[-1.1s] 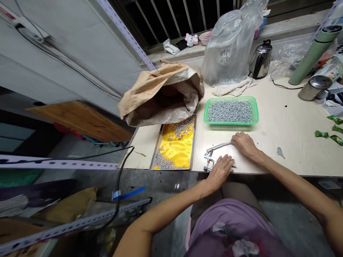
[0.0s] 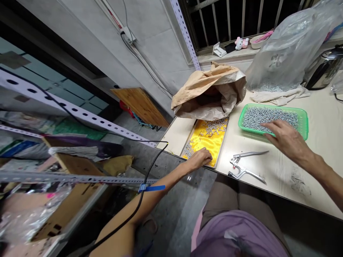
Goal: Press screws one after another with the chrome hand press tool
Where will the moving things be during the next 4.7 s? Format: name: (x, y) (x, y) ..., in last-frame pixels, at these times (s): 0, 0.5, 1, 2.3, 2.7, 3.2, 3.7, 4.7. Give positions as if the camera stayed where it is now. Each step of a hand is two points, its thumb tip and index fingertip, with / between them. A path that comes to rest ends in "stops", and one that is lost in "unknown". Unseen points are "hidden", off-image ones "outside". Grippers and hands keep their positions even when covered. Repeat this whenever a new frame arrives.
chrome hand press tool: (241, 166) (241, 166) (241, 166) (243, 164) (242, 164) (243, 164) (247, 164) (252, 167)
left hand: (210, 160)/(209, 163) (209, 158)/(207, 160) (207, 153)/(207, 157) (236, 169)/(234, 171) (237, 172)/(232, 175) (237, 171)/(232, 174) (244, 170)/(243, 163) (253, 171)/(252, 171)
right hand: (265, 132)/(258, 124) (265, 157)/(258, 154) (260, 168)/(254, 168) (258, 169)/(258, 173) (256, 172)/(256, 171) (253, 172)/(250, 151) (255, 169)/(254, 161) (259, 172)/(259, 174)

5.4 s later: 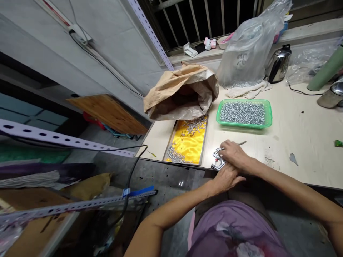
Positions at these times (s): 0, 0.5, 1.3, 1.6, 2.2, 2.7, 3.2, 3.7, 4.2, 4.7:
chrome hand press tool: (220, 158) (217, 158) (217, 158) (217, 158) (217, 158) (220, 156) (224, 156) (226, 155) (225, 156) (234, 155)
small silver screw: hidden hidden hidden hidden hidden (202, 152) (217, 160) (217, 161) (216, 162) hidden
left hand: (245, 179)/(245, 167) (185, 155)/(187, 158) (182, 147)/(180, 151) (184, 134)/(184, 137) (178, 153)/(179, 154) (201, 152)/(201, 155) (217, 161)/(215, 164) (219, 163)/(213, 167) (219, 162)/(213, 166) (233, 164)/(234, 152)
right hand: (223, 152)/(222, 154) (212, 141)/(211, 143) (232, 143)/(230, 141) (233, 147)/(229, 147) (235, 152)/(232, 155) (234, 164)/(233, 165) (237, 161)/(235, 164) (233, 167)/(232, 148) (235, 163)/(234, 147) (234, 162)/(235, 154)

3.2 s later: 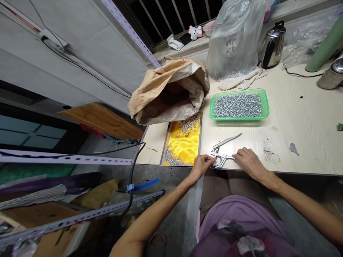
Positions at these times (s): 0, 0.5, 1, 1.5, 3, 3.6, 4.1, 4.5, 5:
chrome hand press tool: (221, 154) (222, 153) (222, 154) (230, 153) (212, 158) (197, 162) (197, 162) (197, 162) (215, 154)
left hand: (215, 159)/(214, 162) (218, 161)/(212, 165) (218, 160)/(212, 164) (232, 160)/(232, 149) (247, 179)/(245, 164) (243, 178)/(243, 167) (176, 155)/(176, 158) (175, 150)/(172, 156) (212, 155)/(210, 158)
right hand: (235, 157)/(234, 160) (232, 163)/(230, 144) (234, 160)/(232, 143) (233, 158)/(233, 150) (217, 156)/(215, 157) (199, 145)/(197, 146) (226, 120)/(222, 109) (229, 135)/(224, 127) (234, 157)/(234, 157)

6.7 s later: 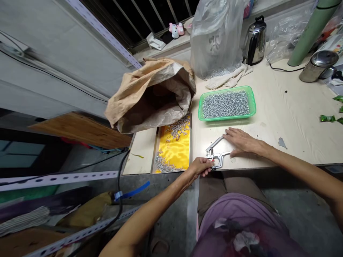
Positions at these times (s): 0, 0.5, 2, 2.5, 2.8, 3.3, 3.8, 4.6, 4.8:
chrome hand press tool: (217, 153) (217, 154) (213, 156) (211, 154) (211, 157) (211, 157) (211, 157) (216, 154) (216, 154)
left hand: (218, 163)/(213, 166) (213, 159)/(211, 163) (240, 171)/(239, 159) (243, 174)/(239, 160) (204, 159)/(208, 154) (157, 149)/(159, 152) (178, 151)/(179, 152) (213, 161)/(210, 165) (213, 162)/(210, 166)
right hand: (231, 156)/(223, 136) (230, 152)/(230, 145) (233, 141)/(233, 141) (203, 162)/(205, 162) (200, 129)/(201, 130) (210, 133)/(210, 130) (219, 149)/(218, 150) (232, 155)/(233, 158) (232, 156)/(233, 157)

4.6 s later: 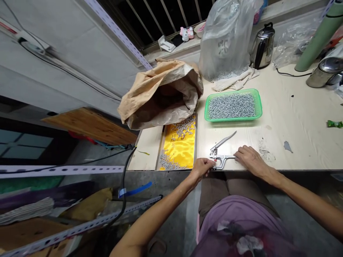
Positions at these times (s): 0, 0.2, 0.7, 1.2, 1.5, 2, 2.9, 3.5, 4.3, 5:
chrome hand press tool: (220, 155) (220, 155) (220, 154) (222, 154) (232, 153) (226, 154) (215, 156) (217, 157) stops
small silver screw: hidden hidden hidden hidden hidden hidden hidden hidden (194, 152) (212, 161)
left hand: (218, 161)/(214, 166) (217, 163)/(214, 166) (219, 162)/(214, 167) (222, 159)/(222, 154) (231, 159)/(234, 143) (232, 157)/(230, 156) (243, 173)/(241, 159) (201, 156)/(204, 152) (191, 153)/(193, 154) (212, 161)/(210, 165)
right hand: (236, 157)/(237, 160) (236, 157)/(237, 159) (233, 158)/(227, 139) (233, 156)/(233, 151) (238, 160)/(233, 146) (235, 155)/(237, 157) (214, 156)/(215, 157) (209, 125)/(208, 127) (234, 160)/(230, 158) (235, 160)/(233, 161)

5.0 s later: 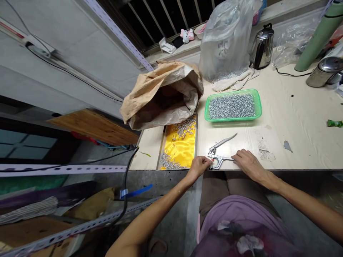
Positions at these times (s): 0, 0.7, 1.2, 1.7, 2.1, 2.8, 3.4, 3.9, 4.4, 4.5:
chrome hand press tool: (218, 156) (218, 155) (217, 156) (230, 154) (224, 155) (216, 154) (216, 150) (217, 150) (233, 149) (236, 152)
left hand: (212, 161)/(210, 165) (213, 162)/(209, 167) (211, 161)/(209, 166) (230, 161)/(232, 146) (231, 157)/(228, 157) (237, 166)/(238, 155) (236, 183)/(247, 179) (198, 167)/(201, 162) (216, 154)/(216, 155) (216, 146)/(217, 148)
right hand: (235, 159)/(233, 161) (232, 163)/(226, 139) (231, 159)/(231, 150) (235, 162)/(233, 147) (234, 155)/(235, 159) (229, 136)/(230, 137) (213, 156)/(215, 158) (224, 155)/(222, 152) (244, 153)/(241, 153) (246, 155)/(243, 156)

